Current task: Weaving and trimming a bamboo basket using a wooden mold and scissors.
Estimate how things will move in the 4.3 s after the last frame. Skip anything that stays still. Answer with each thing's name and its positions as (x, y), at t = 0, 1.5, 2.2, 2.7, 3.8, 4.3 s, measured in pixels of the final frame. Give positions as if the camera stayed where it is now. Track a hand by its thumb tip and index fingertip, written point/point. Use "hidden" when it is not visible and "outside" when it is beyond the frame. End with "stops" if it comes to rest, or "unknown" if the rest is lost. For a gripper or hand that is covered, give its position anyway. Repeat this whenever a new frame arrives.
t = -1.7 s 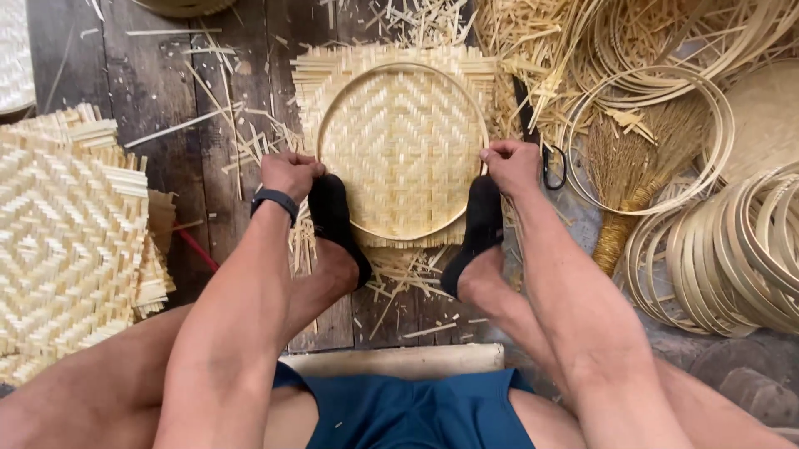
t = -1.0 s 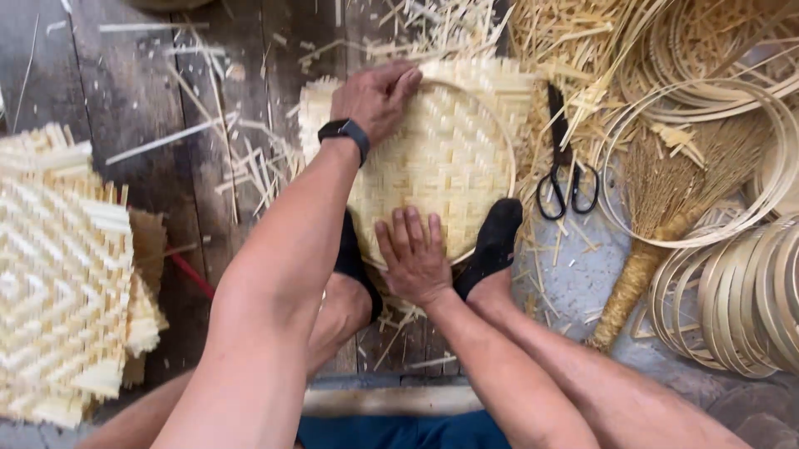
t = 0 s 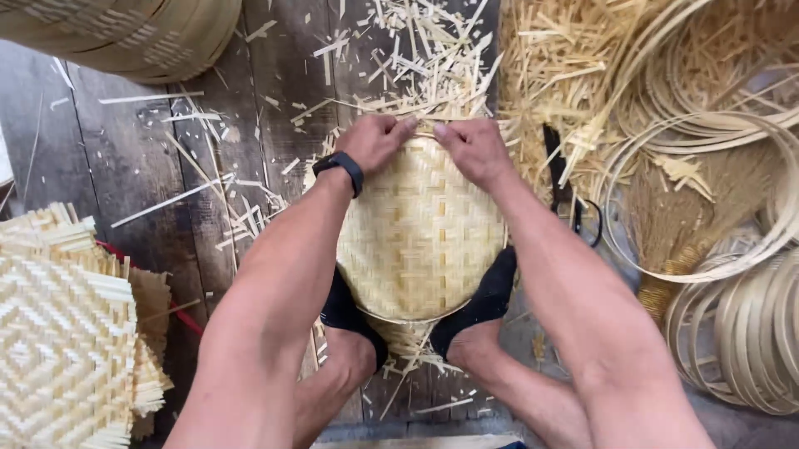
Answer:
woven bamboo mat: (419, 224) (396, 239) (401, 218) (425, 258) (408, 246) (410, 244)
bamboo hoop: (419, 228) (397, 239) (401, 222) (430, 256) (410, 247) (412, 245)
round wooden mold: hidden hidden hidden (430, 252) (409, 244) (412, 242)
black scissors: (563, 193) (563, 193) (563, 193) (563, 193) (528, 252) (499, 215)
left hand: (416, 127)/(405, 148) (312, 174)/(320, 197) (295, 209)/(305, 217) (272, 215)/(326, 219) (462, 251)/(441, 199) (460, 259)/(441, 202)
right hand: (438, 134)/(452, 156) (365, 163)/(382, 133) (509, 245)/(503, 238) (565, 223)/(512, 219) (526, 276)/(551, 271) (515, 246)/(539, 236)

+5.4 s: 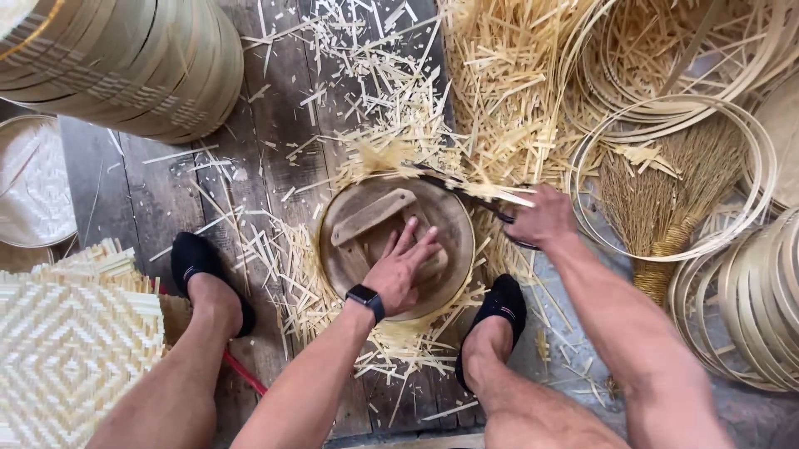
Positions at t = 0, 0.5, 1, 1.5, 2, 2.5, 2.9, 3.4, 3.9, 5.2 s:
black scissors: (481, 200) (489, 202) (492, 204) (492, 201) (491, 207) (478, 202) (465, 194) (455, 187) (457, 191) (600, 273)
left hand: (414, 291)/(437, 242) (443, 267)/(404, 219) (424, 295)/(416, 231) (401, 285)/(422, 241) (437, 266)/(404, 207) (417, 290)/(421, 224) (398, 298)/(432, 247) (442, 271)/(404, 221) (426, 300)/(415, 237) (385, 311)/(420, 268)
right hand: (517, 221)/(528, 210) (507, 211)/(527, 207) (512, 213)/(529, 206) (515, 213)/(529, 206) (512, 214)/(527, 210) (507, 216)/(530, 216) (491, 215)/(511, 201) (482, 210)/(504, 192) (483, 213)/(504, 198) (592, 290)/(621, 289)

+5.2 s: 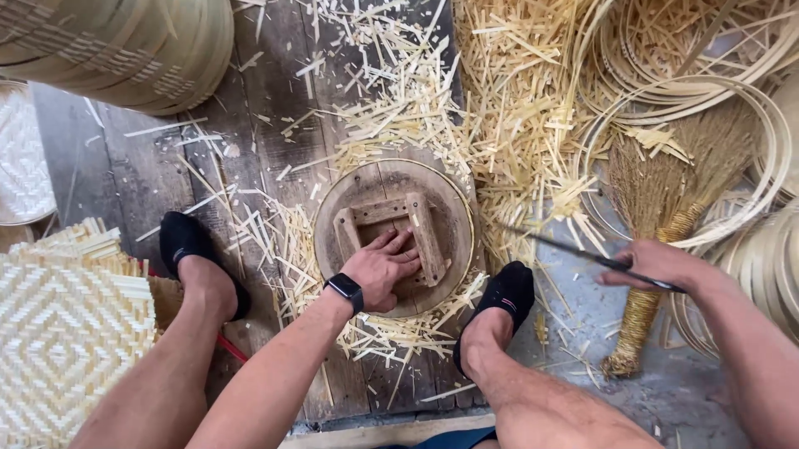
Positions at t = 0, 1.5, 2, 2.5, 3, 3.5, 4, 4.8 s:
woven bamboo mat: hidden hidden hidden hidden hidden hidden (436, 191) (380, 198)
bamboo hoop: (395, 238) (399, 244) (398, 240) (401, 239) (403, 222) (404, 226) (441, 200) (380, 198)
round wooden mold: (395, 238) (402, 243) (397, 242) (399, 241) (402, 223) (404, 227) (449, 231) (369, 216)
black scissors: (605, 262) (531, 199) stops
left hand: (386, 300)/(422, 256) (463, 189)/(444, 175) (339, 193)/(336, 191) (326, 236)/(320, 242) (369, 286)/(360, 285) (361, 275)/(353, 274) (403, 262)/(372, 217) (281, 149)/(284, 154)
right hand: (598, 280)/(627, 278) (476, 236)/(477, 236) (466, 264)/(470, 263) (468, 264)/(472, 259) (478, 252)/(487, 238) (478, 247)/(487, 237) (480, 187)/(444, 169) (523, 245)/(471, 243)

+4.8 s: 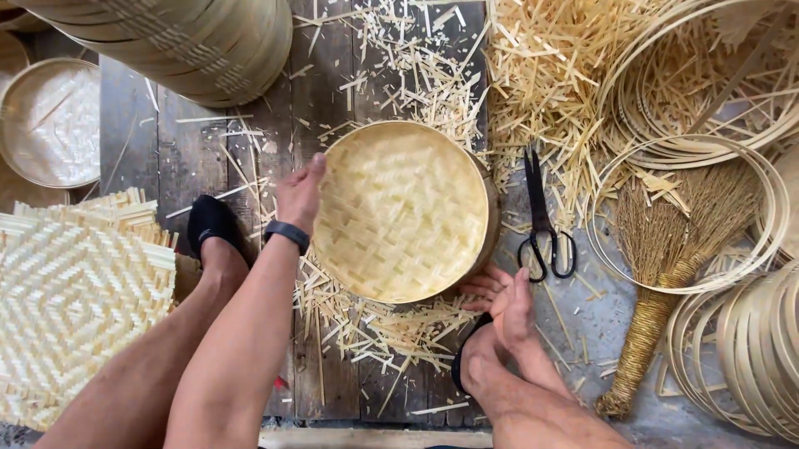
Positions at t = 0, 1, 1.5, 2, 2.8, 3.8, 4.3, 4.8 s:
woven bamboo mat: (69, 309) (69, 309) (69, 309) (75, 316) (410, 229) (477, 230) (433, 223) (433, 222)
bamboo hoop: hidden hidden hidden hidden hidden hidden (680, 228) (704, 223)
left hand: (318, 155)/(317, 161) outside/(117, 3) (128, 10)/outside (182, 322)/(145, 312) (411, 316)/(416, 282) (441, 297)/(441, 288) (359, 228)/(345, 225) (360, 225)/(343, 220)
right hand: (529, 271)/(480, 266) (505, 284)/(489, 292) (505, 282)/(490, 292) (506, 283)/(490, 291) (552, 251)/(515, 250) (434, 275)/(434, 236) (437, 273)/(437, 232) (650, 291)/(662, 284)

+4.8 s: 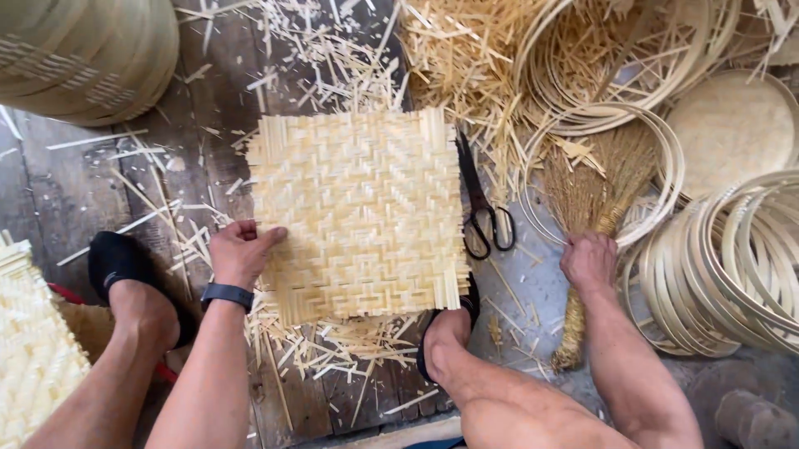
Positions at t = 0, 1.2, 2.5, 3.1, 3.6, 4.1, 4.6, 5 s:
bamboo hoop: (599, 178) (385, 335) (256, 289) (297, 236) (356, 213) (359, 205) (363, 212) (366, 214)
left hand: (280, 231)/(260, 228) (87, 310)/(149, 265) (106, 298)/(151, 293) (151, 229)/(200, 230) (271, 216)/(261, 210) (279, 217)/(265, 211) (282, 220)/(270, 216) (280, 221)/(273, 219)
right hand: (565, 246)/(573, 238) (546, 189)/(517, 185) (470, 171)/(428, 179) (466, 166)/(453, 151) (447, 197)/(450, 170) (443, 199)/(452, 190) stops

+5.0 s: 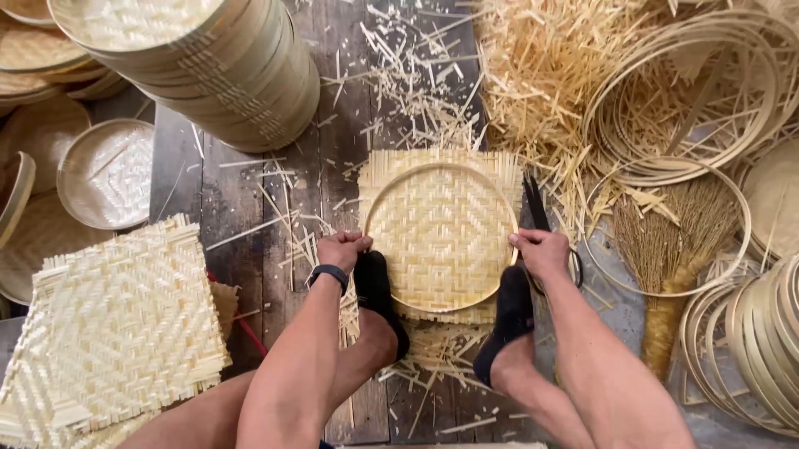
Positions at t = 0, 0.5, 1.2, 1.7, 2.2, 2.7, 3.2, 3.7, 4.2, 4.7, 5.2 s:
round wooden mold: hidden hidden hidden hidden hidden hidden hidden hidden (449, 220) (441, 254) (433, 249)
black scissors: (539, 218) (539, 218) (539, 218) (539, 218) (539, 218) (539, 218) (539, 218) (539, 218) (539, 218) (539, 218) (540, 238)
woven bamboo mat: (439, 234) (440, 223) (447, 229) (442, 243) (441, 246) (440, 248) (426, 220) (428, 239) (454, 187) (444, 250) (436, 242)
bamboo hoop: (441, 237) (441, 234) (446, 239) (442, 246) (441, 248) (440, 249) (426, 222) (428, 240) (453, 193) (444, 250) (436, 244)
left hand: (368, 240)/(361, 239) (416, 178)/(407, 163) (438, 165)/(442, 164) (440, 166)/(429, 176) (445, 164)/(431, 184) (385, 186)/(381, 214) (345, 199)/(334, 202) (338, 226)/(338, 234) (333, 198)/(359, 200) (380, 204)/(365, 210) (477, 259)/(440, 211)
right hand: (512, 238)/(521, 233) (421, 287)/(433, 232) (411, 291)/(416, 250) (449, 174)/(459, 192) (480, 181)/(484, 208) (485, 180)/(492, 208) (537, 167)/(534, 176) (527, 245)/(533, 250) (567, 197)/(531, 190) (538, 253)/(542, 248) (542, 284)/(574, 268)

